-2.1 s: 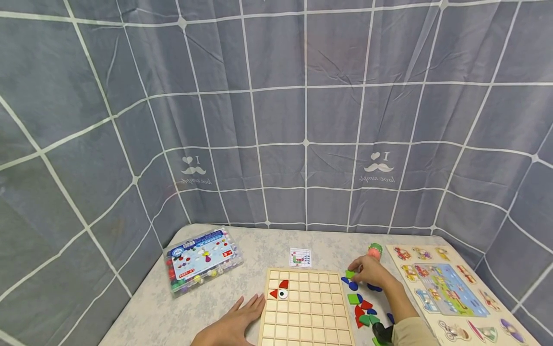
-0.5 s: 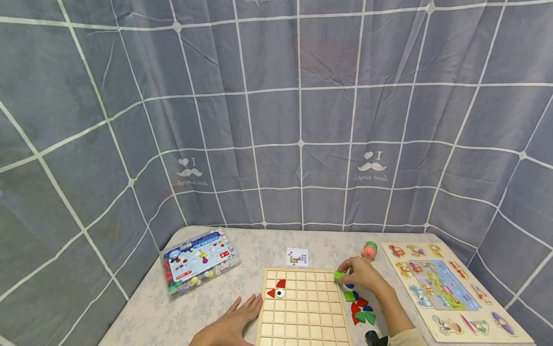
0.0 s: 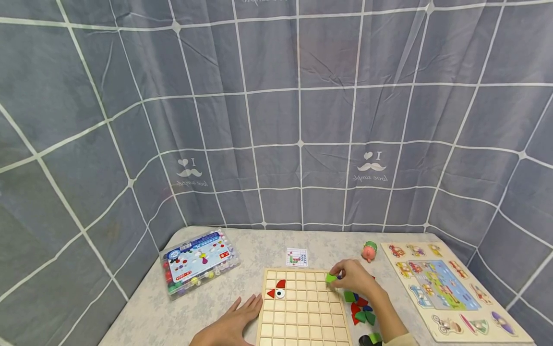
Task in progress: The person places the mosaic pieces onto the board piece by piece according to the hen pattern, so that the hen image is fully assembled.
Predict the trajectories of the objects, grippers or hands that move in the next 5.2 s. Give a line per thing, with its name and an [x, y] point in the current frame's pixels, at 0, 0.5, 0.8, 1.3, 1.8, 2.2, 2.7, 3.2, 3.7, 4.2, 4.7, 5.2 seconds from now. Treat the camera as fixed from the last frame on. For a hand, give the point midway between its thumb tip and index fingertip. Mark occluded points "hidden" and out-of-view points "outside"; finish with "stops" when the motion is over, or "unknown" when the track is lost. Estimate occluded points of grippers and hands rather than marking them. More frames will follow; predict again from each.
light green square tile: [331, 279] [320, 281] [315, 283] [298, 288] [283, 294] [280, 301] stops
right hand: [328, 282] [317, 284] [312, 287] [293, 294] [280, 298] [276, 305] [276, 306] [275, 307] [275, 308] [287, 304] [305, 303] [327, 297]

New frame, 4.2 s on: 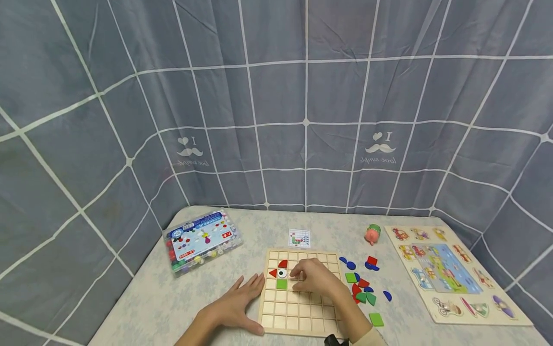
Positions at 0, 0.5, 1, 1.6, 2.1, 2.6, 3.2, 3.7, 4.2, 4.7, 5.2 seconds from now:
light green square tile: [351, 278] hidden hidden [350, 277] [350, 277] [351, 278] [351, 278] [351, 279] [351, 278] [350, 278] [336, 278]
right hand: [289, 286] [307, 286] [329, 280] [345, 281] [345, 280] [346, 281] [349, 283] [349, 282] [349, 282] [347, 282] [333, 282]

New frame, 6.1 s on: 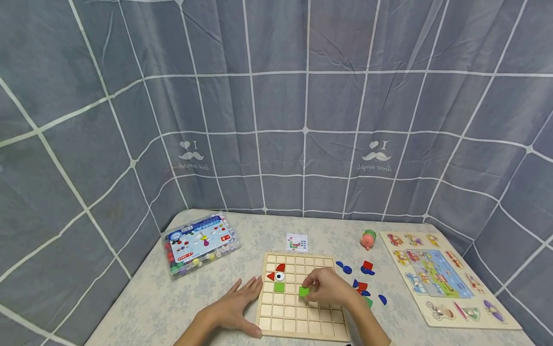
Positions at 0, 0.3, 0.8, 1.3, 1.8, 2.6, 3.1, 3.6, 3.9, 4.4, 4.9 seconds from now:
light green square tile: [304, 291] [296, 294] [283, 294] [279, 297] stops
right hand: [301, 296] [293, 299] [280, 299] [276, 301] [276, 302] [275, 303] [276, 303] [276, 304] [275, 304] [275, 302] [291, 296]

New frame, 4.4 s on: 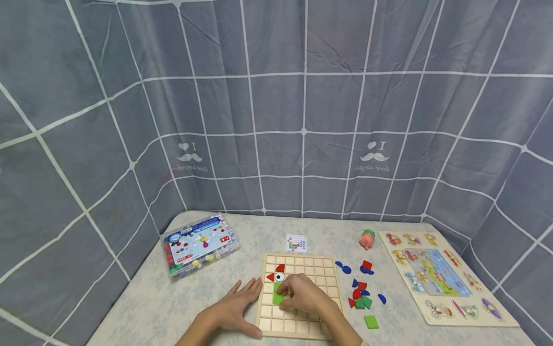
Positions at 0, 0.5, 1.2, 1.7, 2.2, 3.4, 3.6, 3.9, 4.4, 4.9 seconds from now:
dark green quarter-circle tile: [367, 303] [367, 303] [367, 303] [367, 303] [368, 302] [369, 300] [367, 297] [368, 295] [357, 296] [336, 298]
right hand: [275, 303] [291, 297] [326, 291] [355, 297] [366, 306] [367, 305] [366, 303] [367, 300] [355, 301] [334, 304]

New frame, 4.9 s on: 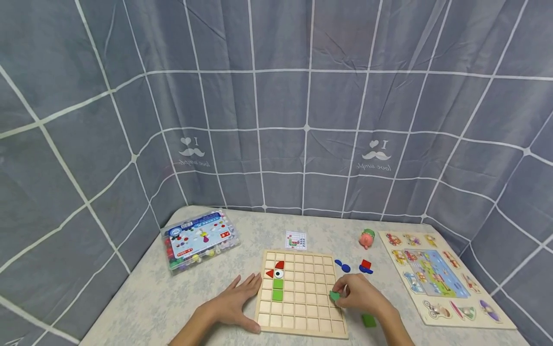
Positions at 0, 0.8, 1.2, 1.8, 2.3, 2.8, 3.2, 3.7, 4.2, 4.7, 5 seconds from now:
dark green quarter-circle tile: [334, 296] [300, 297] [284, 302] [278, 306] stops
right hand: [333, 301] [297, 302] [281, 307] [275, 313] [275, 312] [274, 312] [276, 311] [275, 311] [291, 307] [320, 305] [331, 307]

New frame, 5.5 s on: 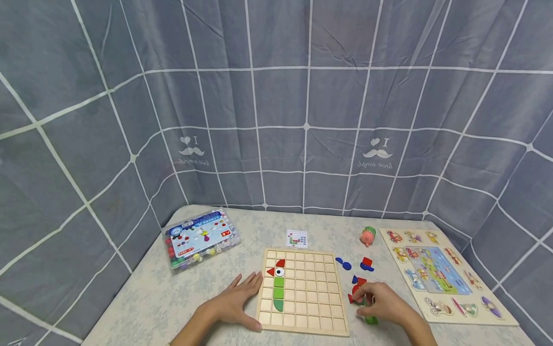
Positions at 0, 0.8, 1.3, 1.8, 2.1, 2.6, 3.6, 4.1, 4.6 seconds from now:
light green square tile: [371, 319] [369, 315] [367, 315] [367, 315] [367, 315] [367, 315] [363, 313] [341, 306] [309, 301]
right hand: [352, 310] [366, 319] [364, 319] [364, 319] [364, 320] [366, 321] [362, 319] [339, 312] [306, 307]

